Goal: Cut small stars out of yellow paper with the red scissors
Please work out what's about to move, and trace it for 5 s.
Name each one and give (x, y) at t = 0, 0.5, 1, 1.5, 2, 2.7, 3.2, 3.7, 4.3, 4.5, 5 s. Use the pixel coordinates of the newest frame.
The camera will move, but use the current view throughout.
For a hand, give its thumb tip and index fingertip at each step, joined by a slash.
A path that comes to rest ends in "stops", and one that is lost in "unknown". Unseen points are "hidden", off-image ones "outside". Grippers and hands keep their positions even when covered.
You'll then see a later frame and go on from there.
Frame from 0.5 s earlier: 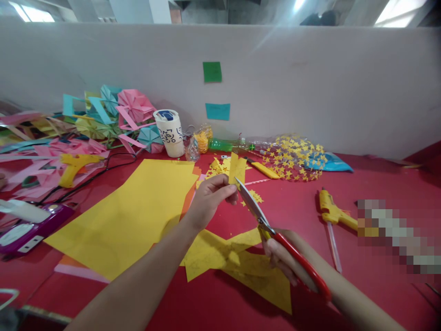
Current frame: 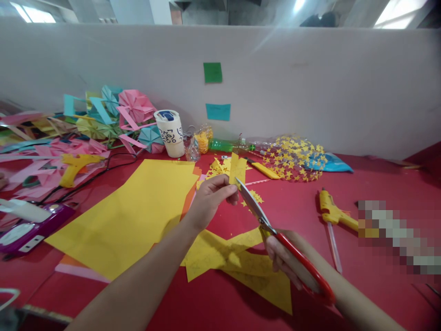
small yellow paper strip: (238, 169) (239, 171) (249, 182) (237, 180) (236, 180) (237, 185) (238, 190) (251, 187) (250, 184) stops
left hand: (236, 186)/(234, 197) (234, 185)/(232, 196) (234, 181)/(233, 189) (230, 180)/(230, 186) (231, 181)/(232, 188) (229, 181)/(230, 188) (229, 181)/(227, 184) (235, 185)/(230, 190) stops

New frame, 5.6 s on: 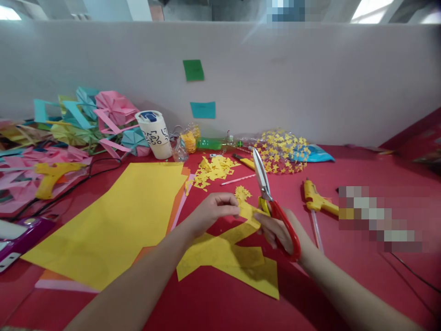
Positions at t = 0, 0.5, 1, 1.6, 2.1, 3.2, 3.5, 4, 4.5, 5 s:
red-handled scissors: (271, 204) (286, 195) (272, 205) (261, 219) (260, 222) (261, 222) (262, 223) (261, 223) (261, 226) (260, 227)
small yellow paper strip: (249, 213) (264, 201) (255, 211) (213, 175) (211, 182) (211, 181) (211, 182) (216, 188) (219, 189) (221, 189)
left hand: (241, 209)/(236, 212) (240, 202)/(234, 209) (253, 216)/(254, 216) (216, 179)/(212, 186) (220, 181)/(221, 189) (220, 181)/(222, 189) (220, 181)/(222, 189) (219, 182)/(217, 188) (221, 185)/(218, 197) (222, 186)/(222, 196)
right hand: (253, 211)/(270, 228) (265, 203)/(279, 218) (255, 215)/(265, 223) (249, 226)/(268, 231) (247, 228)/(267, 239) (244, 227)/(261, 242) (243, 228)/(262, 241) (243, 230)/(262, 241) (246, 231)/(261, 246) (243, 228)/(257, 247)

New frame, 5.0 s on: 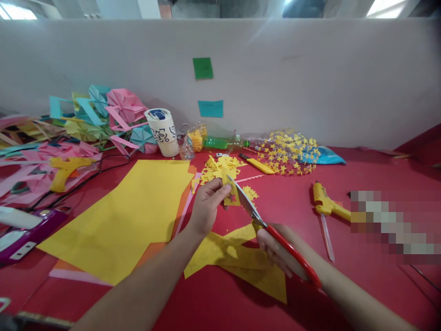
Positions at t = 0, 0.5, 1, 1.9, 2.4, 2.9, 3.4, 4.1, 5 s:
small yellow paper strip: (229, 188) (228, 189) (226, 186) (223, 180) (217, 178) (212, 177) (212, 175) stops
left hand: (230, 185)/(230, 196) (229, 185)/(228, 196) (226, 183)/(223, 194) (218, 173)/(222, 182) (230, 180)/(232, 192) (224, 180)/(227, 190) (225, 180)/(226, 192) (222, 180)/(223, 192) (221, 180)/(223, 193)
right hand: (251, 229)/(265, 249) (250, 230)/(268, 248) (249, 234)/(272, 247) (259, 223)/(272, 245) (255, 224)/(267, 245) (251, 231)/(267, 248) (254, 229)/(266, 249) (257, 228)/(268, 250) (251, 230)/(269, 249)

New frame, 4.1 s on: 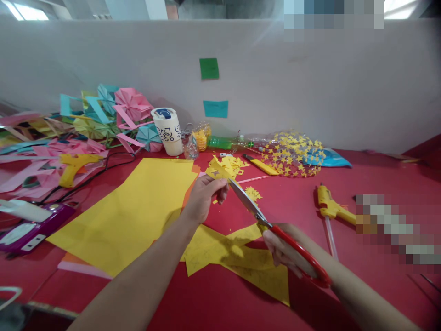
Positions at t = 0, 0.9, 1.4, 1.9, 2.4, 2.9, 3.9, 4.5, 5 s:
small yellow paper strip: (218, 171) (218, 171) (221, 180) (222, 180) (222, 180) (220, 175) (222, 169) (226, 169) (229, 168)
left hand: (227, 180)/(228, 192) (226, 179)/(227, 192) (233, 182)/(233, 195) (235, 183)/(235, 197) (235, 183)/(235, 196) (230, 181)/(230, 196) (227, 180)/(227, 184) stops
right hand: (261, 228)/(271, 251) (255, 231)/(273, 250) (261, 232)/(271, 252) (259, 228)/(267, 252) (253, 234)/(268, 252) (258, 230)/(271, 251) (256, 232)/(271, 252) (254, 229)/(269, 250) (254, 233)/(271, 251)

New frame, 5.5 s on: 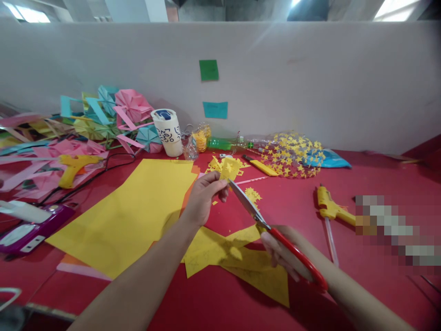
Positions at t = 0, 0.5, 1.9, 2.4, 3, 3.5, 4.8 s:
left hand: (227, 181)/(224, 188) (226, 181)/(222, 189) (231, 183)/(232, 196) (231, 183)/(233, 196) (229, 182)/(230, 192) (229, 180)/(229, 188) (228, 179)/(227, 186)

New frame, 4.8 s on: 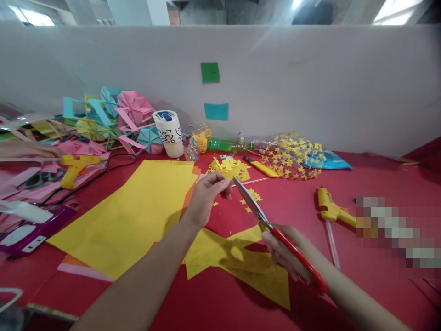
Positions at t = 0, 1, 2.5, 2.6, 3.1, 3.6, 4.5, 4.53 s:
left hand: (229, 180)/(227, 187) (229, 183)/(227, 191) (228, 182)/(228, 191) (227, 183)/(227, 191) (227, 183)/(227, 192) (232, 185)/(232, 197) stops

